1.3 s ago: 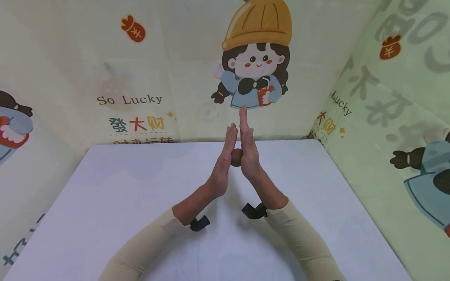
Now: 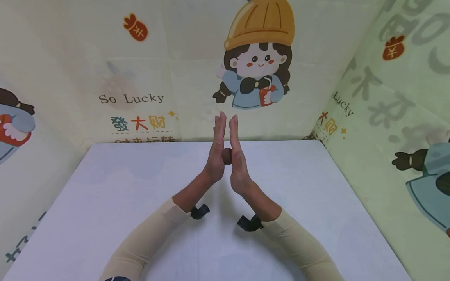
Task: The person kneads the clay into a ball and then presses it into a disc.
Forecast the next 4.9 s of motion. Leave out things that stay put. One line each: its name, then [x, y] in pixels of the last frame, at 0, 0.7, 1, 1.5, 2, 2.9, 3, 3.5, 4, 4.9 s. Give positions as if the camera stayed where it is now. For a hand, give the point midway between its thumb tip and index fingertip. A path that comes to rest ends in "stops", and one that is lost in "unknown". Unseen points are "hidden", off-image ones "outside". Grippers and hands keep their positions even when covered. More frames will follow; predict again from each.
brown clay ball: [227, 156] [237, 157] [234, 157] [229, 155] [222, 153] [231, 153] [232, 154] [237, 155] [234, 155] [219, 151]
left hand: [222, 126] [232, 136] [229, 133] [221, 124] [213, 113] [227, 126] [229, 127] [233, 133] [228, 131] [209, 112]
right hand: [234, 133] [247, 120] [243, 124] [236, 128] [231, 135] [239, 125] [241, 123] [247, 117] [240, 121] [226, 133]

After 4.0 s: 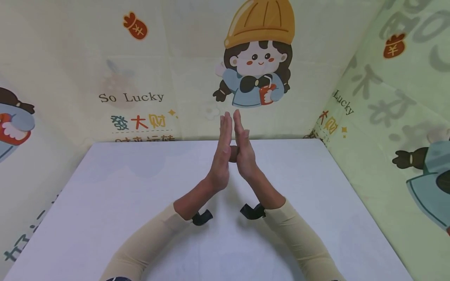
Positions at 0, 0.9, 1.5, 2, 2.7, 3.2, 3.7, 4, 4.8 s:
brown clay ball: [233, 154] [219, 149] [223, 153] [229, 155] [234, 156] [230, 153] [221, 152] [219, 152] [226, 153]
left hand: [228, 130] [208, 111] [217, 120] [226, 129] [229, 134] [222, 126] [213, 114] [210, 112] [222, 126]
right hand: [240, 119] [226, 131] [229, 131] [236, 125] [242, 119] [235, 124] [227, 132] [225, 135] [231, 126]

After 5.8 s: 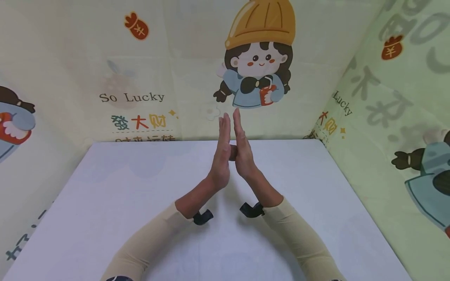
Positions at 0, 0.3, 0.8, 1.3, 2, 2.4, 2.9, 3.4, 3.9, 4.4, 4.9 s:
brown clay ball: [233, 153] [229, 151] [222, 149] [222, 147] [230, 150] [232, 151] [226, 150] [218, 148] [222, 149] [232, 151] [234, 151]
left hand: [227, 129] [221, 122] [212, 109] [216, 114] [226, 127] [227, 130] [219, 118] [210, 111] [218, 120] [228, 130] [230, 129]
right hand: [238, 120] [234, 124] [229, 132] [228, 128] [237, 117] [238, 116] [233, 125] [224, 132] [227, 127] [238, 116] [240, 115]

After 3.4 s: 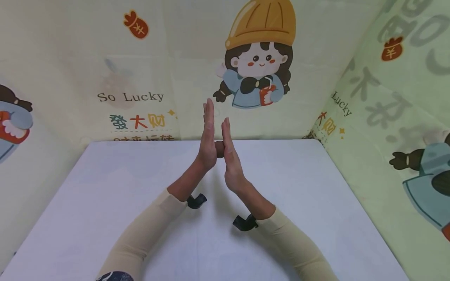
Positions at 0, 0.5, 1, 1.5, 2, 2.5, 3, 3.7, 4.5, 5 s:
brown clay ball: [219, 149] [223, 150] [233, 152] [235, 152] [225, 151] [220, 149] [223, 148] [234, 150] [224, 149] [219, 150]
left hand: [211, 112] [219, 121] [229, 131] [231, 130] [219, 118] [212, 112] [218, 119] [229, 129] [216, 113] [210, 110]
right hand: [225, 133] [229, 128] [239, 117] [241, 116] [231, 127] [226, 131] [227, 125] [240, 114] [229, 130] [226, 135]

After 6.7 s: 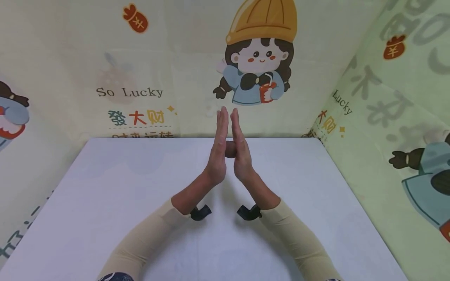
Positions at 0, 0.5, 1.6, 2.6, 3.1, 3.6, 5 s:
brown clay ball: [230, 149] [221, 146] [228, 147] [224, 145] [219, 146] [228, 148] [220, 146]
left hand: [224, 122] [212, 106] [225, 125] [217, 113] [210, 109] [223, 123] [210, 107]
right hand: [236, 122] [227, 131] [235, 119] [229, 124] [226, 130] [235, 123] [226, 130]

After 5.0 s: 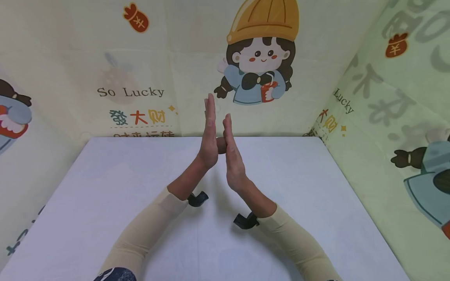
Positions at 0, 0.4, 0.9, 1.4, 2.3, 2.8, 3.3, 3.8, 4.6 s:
brown clay ball: [221, 145] [224, 144] [232, 146] [232, 144] [220, 141] [225, 146] [232, 148] [236, 149] [220, 146]
left hand: [211, 106] [218, 114] [228, 125] [226, 124] [211, 104] [219, 117] [227, 126] [229, 129] [209, 110]
right hand: [228, 129] [230, 125] [238, 115] [236, 113] [226, 125] [230, 125] [237, 119] [240, 116] [227, 129]

